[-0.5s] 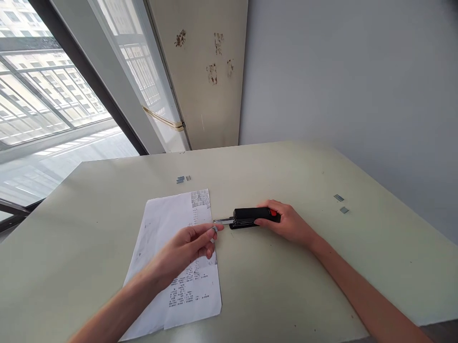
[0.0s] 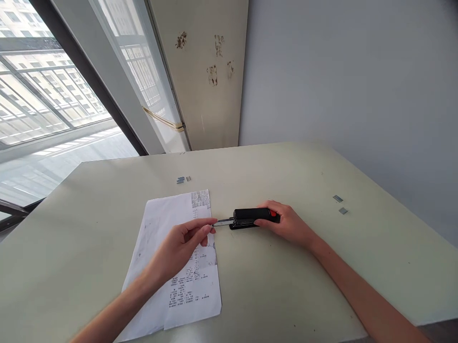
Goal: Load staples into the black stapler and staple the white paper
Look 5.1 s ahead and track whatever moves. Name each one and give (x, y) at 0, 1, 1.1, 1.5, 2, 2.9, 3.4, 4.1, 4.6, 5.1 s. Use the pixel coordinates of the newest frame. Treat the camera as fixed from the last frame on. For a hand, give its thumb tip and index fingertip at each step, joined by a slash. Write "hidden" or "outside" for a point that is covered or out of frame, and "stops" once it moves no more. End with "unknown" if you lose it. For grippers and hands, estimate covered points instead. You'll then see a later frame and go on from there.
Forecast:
white printed paper: (175, 258) (175, 258) (175, 258) (175, 258) (175, 258) (175, 258) (175, 258) (173, 252) (173, 251) (186, 260)
small strip of silver staples: (215, 225) (223, 221) (223, 222) (220, 223) (231, 223) hidden hidden hidden hidden hidden
left hand: (209, 225)/(217, 224) (223, 222)/(225, 220) (223, 223)/(224, 220) (214, 228)/(220, 222) (230, 223)/(226, 216) (233, 216)/(228, 210) (227, 215)/(224, 207) (178, 182)/(173, 177) (177, 185)/(173, 180) (181, 203)/(177, 204)

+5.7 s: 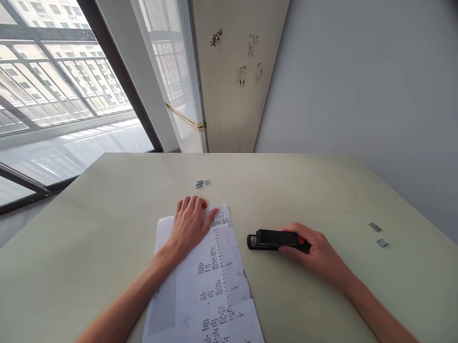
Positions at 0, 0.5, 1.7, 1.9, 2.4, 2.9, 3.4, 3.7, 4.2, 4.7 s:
black stapler with orange button: (278, 241) (279, 240) (283, 241) (284, 241) (284, 242) (281, 241) (273, 242) (268, 246) stops
white printed paper: (200, 272) (200, 278) (215, 292) (217, 290) (222, 292) stops
left hand: (216, 209)/(208, 211) (221, 214)/(212, 220) (238, 221)/(232, 226) (238, 220)/(233, 226) (241, 221)/(237, 215) (254, 287)/(264, 260) (254, 292)/(265, 265) stops
right hand: (280, 245)/(279, 240) (281, 245)/(279, 239) (282, 246)/(281, 239) (282, 246)/(281, 238) (280, 246)/(279, 238) (288, 223)/(275, 226) (258, 208)/(252, 206) (250, 219)/(247, 206) (247, 221)/(246, 209) (244, 223)/(246, 211)

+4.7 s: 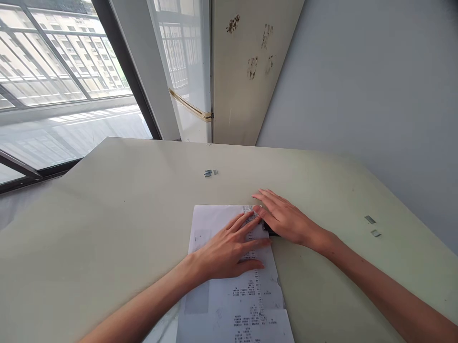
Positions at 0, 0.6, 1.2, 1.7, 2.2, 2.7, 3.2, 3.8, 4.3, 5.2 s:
black stapler with orange button: (273, 232) (271, 230) (273, 230) (274, 230) (273, 231) (274, 231) (274, 231) (272, 229) (288, 229) (283, 226)
left hand: (264, 268)/(272, 243) (264, 270)/(272, 244) (261, 269)/(270, 245) (262, 269)/(272, 245) (263, 270)/(271, 245) (263, 268)/(271, 243) (264, 267)/(272, 243) (263, 267)/(272, 243) (263, 265)/(271, 241) (255, 261)/(266, 240)
right hand: (255, 207)/(253, 198) (256, 207)/(252, 199) (258, 205)/(253, 199) (258, 206)/(253, 200) (257, 206)/(252, 200) (259, 206)/(252, 200) (258, 207)/(252, 200) (257, 207)/(251, 200) (253, 211)/(246, 198) (284, 232)/(275, 217)

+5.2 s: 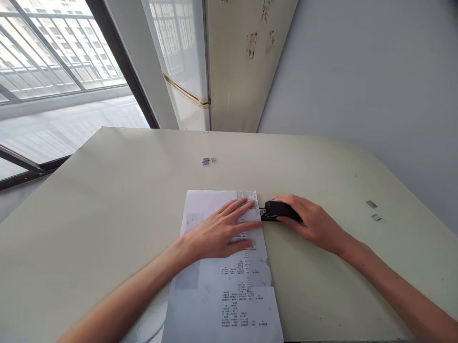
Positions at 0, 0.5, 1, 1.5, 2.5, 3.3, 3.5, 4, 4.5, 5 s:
black stapler with orange button: (281, 212) (280, 194) (281, 193) (282, 194) (283, 193) (283, 193) (283, 193) (283, 193) (281, 192) (242, 189)
white printed paper: (221, 256) (221, 256) (213, 251) (215, 254) (239, 258) (238, 268) (263, 276) (332, 285) (352, 289) (321, 272)
left hand: (252, 246)/(263, 226) (232, 231)/(246, 214) (197, 191)/(191, 194) (199, 193)/(194, 194) (215, 190)/(209, 194) (220, 198)/(215, 202) (241, 199)/(234, 203) (263, 191)/(262, 187) (272, 196)/(272, 181) (235, 197)/(230, 184)
right hand: (281, 218)/(272, 203) (283, 197)/(279, 189) (285, 197)/(281, 190) (285, 198)/(281, 190) (299, 220)/(295, 207) (300, 230)/(296, 217) (301, 238)/(292, 247) (383, 260)/(381, 277) (386, 251)/(386, 268) (349, 237)/(347, 223)

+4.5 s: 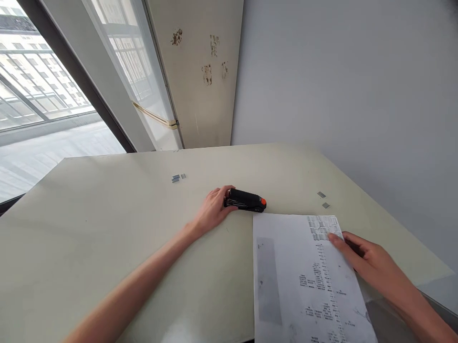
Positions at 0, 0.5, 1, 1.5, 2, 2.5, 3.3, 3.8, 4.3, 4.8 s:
black stapler with orange button: (245, 200) (209, 203) (192, 211) (193, 210) (201, 212) (216, 213) (217, 216) (216, 216) (214, 224) (223, 223)
white printed paper: (306, 278) (282, 269) (266, 244) (273, 218) (284, 213) (292, 216) stops
small strip of silver staples: hidden hidden hidden hidden hidden hidden hidden (183, 225) (182, 213) (181, 202)
left hand: (236, 206)/(235, 191) (202, 211)/(198, 200) (185, 218)/(182, 207) (185, 219)/(182, 208) (192, 218)/(189, 209) (206, 223)/(203, 211) (165, 207)/(176, 211) (162, 203)/(175, 206) (173, 187)/(189, 190) (177, 192)/(186, 196)
right hand: (326, 238)/(332, 252) (299, 232)/(301, 218) (254, 233)/(257, 208) (261, 208)/(263, 192) (275, 204)/(275, 189) (262, 203)/(258, 197) (233, 200)/(229, 202) (221, 216)/(222, 209) (217, 222)/(217, 232) (225, 222)/(225, 228)

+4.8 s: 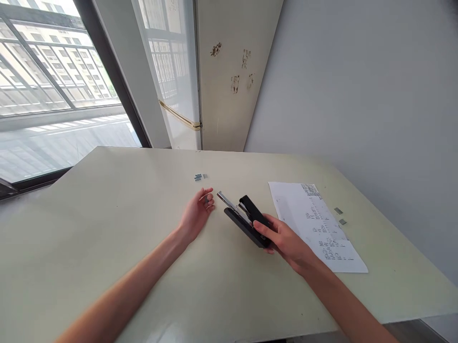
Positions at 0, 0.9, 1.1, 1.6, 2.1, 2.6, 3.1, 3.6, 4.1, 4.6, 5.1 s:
black stapler with orange button: (249, 222) (216, 190) (201, 188) (201, 185) (201, 185) (201, 185) (204, 183) (198, 189) (198, 192) (207, 197) (256, 225)
small strip of silver staples: (209, 197) (194, 210) (197, 211) (206, 216) (310, 197) (336, 197) (336, 198) stops
left hand: (206, 187)/(214, 192) (201, 200)/(203, 204) (198, 198)/(207, 200) (203, 199)/(218, 206) (212, 199)/(226, 207) (219, 200)/(226, 208) (211, 177)/(209, 176) (204, 188)/(200, 182) (196, 179)/(192, 180) (211, 202)/(205, 196) (256, 231)/(256, 222)
right hand: (254, 221)/(250, 226) (218, 195)/(218, 187) (204, 191)/(202, 184) (207, 222)/(202, 214) (308, 201)/(308, 198) (336, 199)/(337, 197) (327, 199)/(322, 198) (324, 200)/(319, 199) (300, 215)/(292, 213) (289, 217)/(282, 218) (275, 212)/(267, 214)

